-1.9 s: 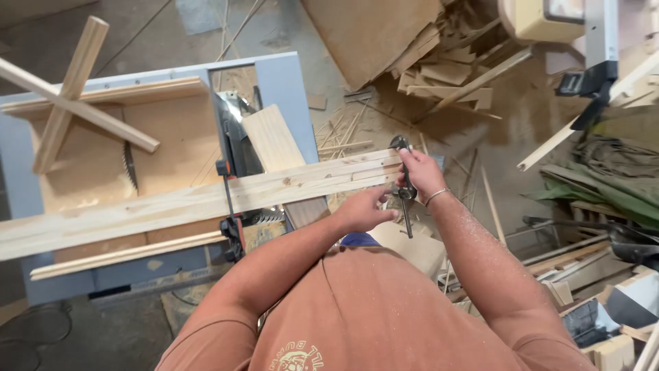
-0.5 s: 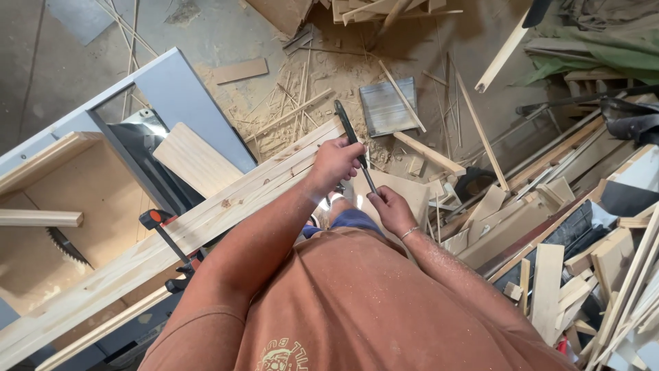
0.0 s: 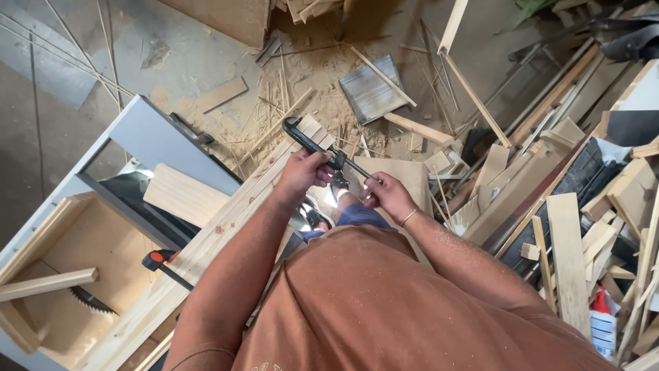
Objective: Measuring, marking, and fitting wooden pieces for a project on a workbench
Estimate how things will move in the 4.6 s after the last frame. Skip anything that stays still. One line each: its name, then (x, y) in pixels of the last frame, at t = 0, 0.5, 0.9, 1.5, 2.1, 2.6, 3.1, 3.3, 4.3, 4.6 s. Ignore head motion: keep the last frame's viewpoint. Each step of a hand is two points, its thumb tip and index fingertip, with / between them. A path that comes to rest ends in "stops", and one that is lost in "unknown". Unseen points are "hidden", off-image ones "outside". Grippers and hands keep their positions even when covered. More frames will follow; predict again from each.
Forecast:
bundle of long pine strips: (139, 325) (139, 325) (139, 325) (139, 325) (139, 325) (139, 325) (139, 325) (139, 325) (126, 326) (125, 327)
left hand: (329, 156)/(329, 162) (329, 153)/(327, 162) (329, 153)/(327, 161) (327, 153)/(326, 162) (327, 153)/(326, 162) (330, 151)/(328, 160) (321, 153)/(320, 158) (289, 148)/(276, 131) (301, 157)/(294, 153) (305, 154)/(298, 156)
right hand: (367, 181)/(365, 184) (384, 177)/(367, 186) (369, 185)/(364, 185) (373, 182)/(362, 190) (362, 194)/(365, 179) (356, 190)/(362, 171) (356, 197)/(358, 167) (355, 201)/(356, 171) (340, 146)/(341, 129) (301, 110)/(313, 132)

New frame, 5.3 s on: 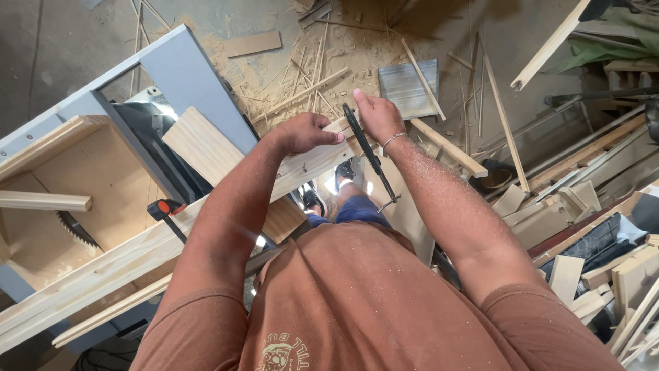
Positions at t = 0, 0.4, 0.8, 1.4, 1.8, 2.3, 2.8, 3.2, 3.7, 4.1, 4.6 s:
left hand: (342, 142)/(333, 138) (334, 146)/(327, 136) (335, 148)/(332, 139) (343, 139)/(334, 139) (337, 142)/(330, 140) (297, 162)/(291, 154) (332, 158)/(317, 139) (343, 165)/(331, 112) (366, 144)/(367, 114) (388, 154)/(372, 145) (380, 156)/(373, 157)
right hand: (355, 91)/(356, 112) (360, 93)/(367, 116) (362, 94)/(362, 116) (361, 101)/(358, 122) (360, 103)/(361, 126) (361, 98)/(362, 126) (358, 97)/(359, 123) (410, 168)/(408, 152) (378, 196)/(393, 177) (381, 193)/(383, 196) (390, 186)/(385, 192)

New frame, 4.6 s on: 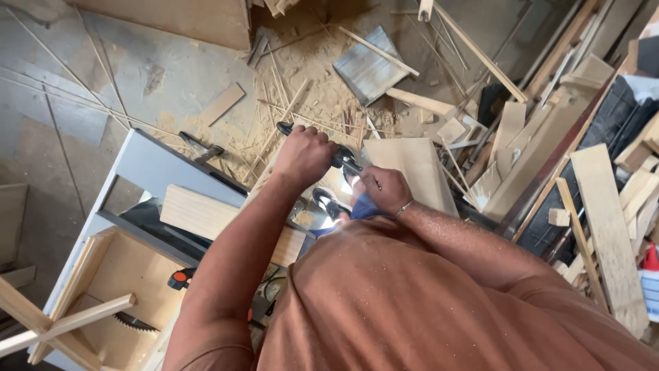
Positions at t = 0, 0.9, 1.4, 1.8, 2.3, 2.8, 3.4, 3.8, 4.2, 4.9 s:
black C-clamp: (324, 147) (318, 142) (313, 136) (314, 137) (316, 148) stops
black and orange bar clamp: (183, 280) (183, 280) (183, 280) (183, 280) (183, 280) (183, 280) (183, 280) (183, 280) (183, 280) (196, 346)
left hand: (332, 153)/(327, 156) (330, 138)/(330, 147) (331, 137)/(330, 142) (330, 139)/(330, 145) (177, 285)/(160, 285) (236, 359)/(245, 357) (313, 359)/(313, 341) outside outside outside
right hand: (360, 173)/(361, 180) (363, 200)/(364, 178) (355, 199)/(369, 192) (357, 196)/(376, 198) (366, 197)/(360, 191) (344, 171)/(353, 165) (293, 285)/(298, 272) (240, 369)/(241, 342) (232, 341)/(238, 320) (212, 326)/(213, 319)

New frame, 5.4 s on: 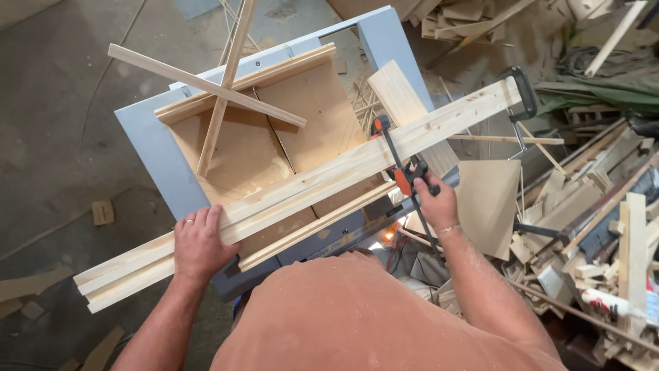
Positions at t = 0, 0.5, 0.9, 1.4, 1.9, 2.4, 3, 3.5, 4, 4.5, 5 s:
bundle of long pine strips: (324, 183) (323, 186) (249, 245) (234, 255) (173, 269) (157, 262) (150, 258) (150, 252) (154, 251) (156, 248) (159, 247)
black C-clamp: (525, 95) (553, 83) (503, 108) (453, 129) (402, 152) (380, 163) (363, 159) (359, 157) (363, 157) (368, 158) (366, 162)
black and orange bar clamp: (404, 170) (411, 173) (345, 224) (325, 239) (249, 254) (220, 261) (213, 252) (210, 248) (225, 242) (223, 246) (209, 252)
left hand: (239, 243)/(219, 209) (232, 251)/(211, 216) (141, 334)/(111, 296) (122, 351)/(89, 317) outside/(7, 333) (22, 355)/outside (17, 350)/outside (20, 340)/outside (28, 337)/(2, 290) (98, 304)/(92, 252) (139, 280)/(130, 239)
right hand: (415, 179)/(418, 175) (427, 184)/(429, 172) (358, 246)/(359, 224) (339, 253)/(337, 236) (255, 284)/(263, 260) (215, 289)/(232, 264) (207, 277)/(226, 252) (206, 273)/(221, 250) (221, 268)/(241, 244) (221, 270)/(226, 241) (199, 281)/(203, 243)

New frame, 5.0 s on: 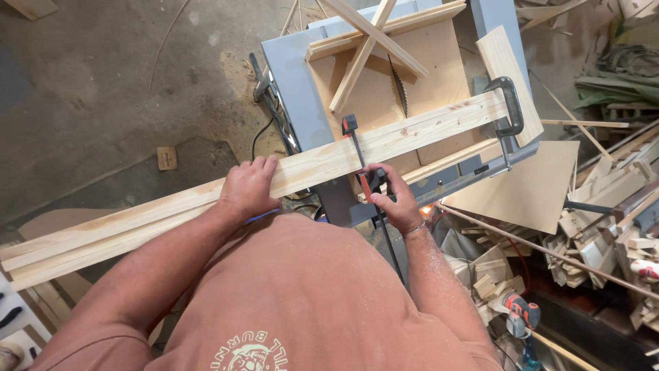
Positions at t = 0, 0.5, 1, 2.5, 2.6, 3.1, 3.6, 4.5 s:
black and orange bar clamp: (366, 175) (368, 178) (374, 176) (331, 193) (332, 193) (319, 202) (320, 204) (314, 205)
left hand: (276, 202)/(272, 163) (281, 209)/(274, 170) (282, 209)/(276, 169) (288, 206)/(282, 166) (288, 206)/(282, 166) (296, 205)/(288, 165) (301, 203)/(293, 162) (297, 201)/(283, 172)
right hand: (369, 195)/(369, 164) (379, 187)/(379, 177) (399, 182)/(389, 167) (352, 250)/(348, 194) (333, 237)/(351, 196) (329, 237)/(331, 203) (332, 232)/(333, 206) (330, 221)/(326, 216)

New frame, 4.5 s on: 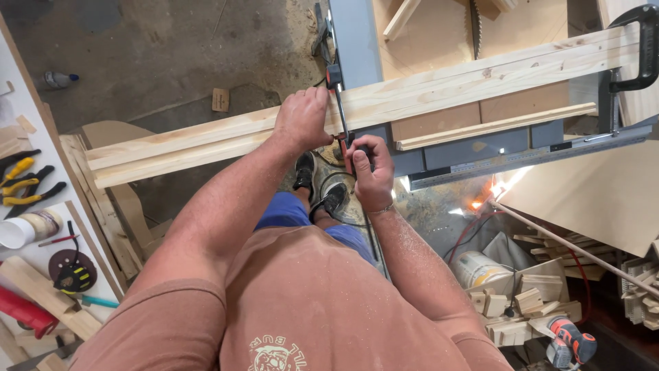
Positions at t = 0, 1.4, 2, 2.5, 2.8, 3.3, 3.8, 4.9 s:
black C-clamp: (647, 49) (647, 49) (647, 49) (643, 27) (644, 19) (648, 21) (644, 21) hidden
left hand: (330, 138)/(321, 101) (332, 142)/(323, 104) (328, 142)/(323, 106) (328, 139)/(323, 100) (321, 109)/(296, 113) (308, 130)/(296, 126) (304, 132)/(299, 128) (340, 131)/(326, 132)
right hand: (359, 148)/(356, 143) (370, 141)/(350, 153) (379, 76)/(401, 54) (376, 88)/(393, 59) (377, 87)/(396, 59) (387, 68)/(408, 73) (388, 68)/(410, 76) (357, 77)/(382, 83)

